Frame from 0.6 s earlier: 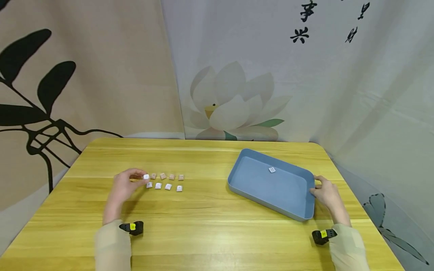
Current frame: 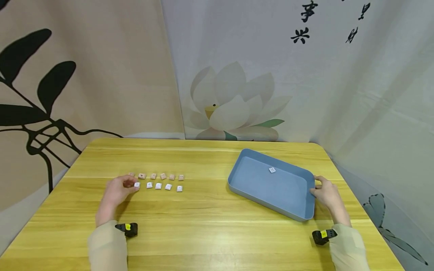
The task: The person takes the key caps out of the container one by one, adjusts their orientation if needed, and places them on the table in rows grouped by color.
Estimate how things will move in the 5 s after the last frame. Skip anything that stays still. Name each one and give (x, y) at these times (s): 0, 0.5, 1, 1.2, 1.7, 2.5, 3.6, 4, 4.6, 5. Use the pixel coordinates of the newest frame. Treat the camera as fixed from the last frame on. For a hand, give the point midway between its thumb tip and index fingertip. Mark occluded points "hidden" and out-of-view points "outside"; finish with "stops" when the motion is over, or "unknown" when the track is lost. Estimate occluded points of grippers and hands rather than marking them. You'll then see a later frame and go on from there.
white key cap: (137, 184) (137, 184) (147, 179) (147, 179) (145, 180) (143, 181) (138, 186) stops
left hand: (135, 186) (134, 186) (137, 177) (147, 171) (146, 173) (139, 181) (135, 185) (135, 183) (206, 162) (259, 166)

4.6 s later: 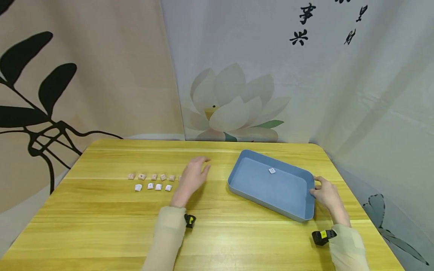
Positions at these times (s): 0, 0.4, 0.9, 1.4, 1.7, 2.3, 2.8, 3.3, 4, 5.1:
white key cap: (272, 171) (272, 171) (273, 171) (271, 177) (271, 176) (260, 175) (232, 177) (193, 176) (138, 183) (125, 186)
left hand: (206, 163) (258, 167) (269, 172) (268, 178) (268, 175) (258, 175) (231, 178) (192, 176) (138, 183) (121, 187)

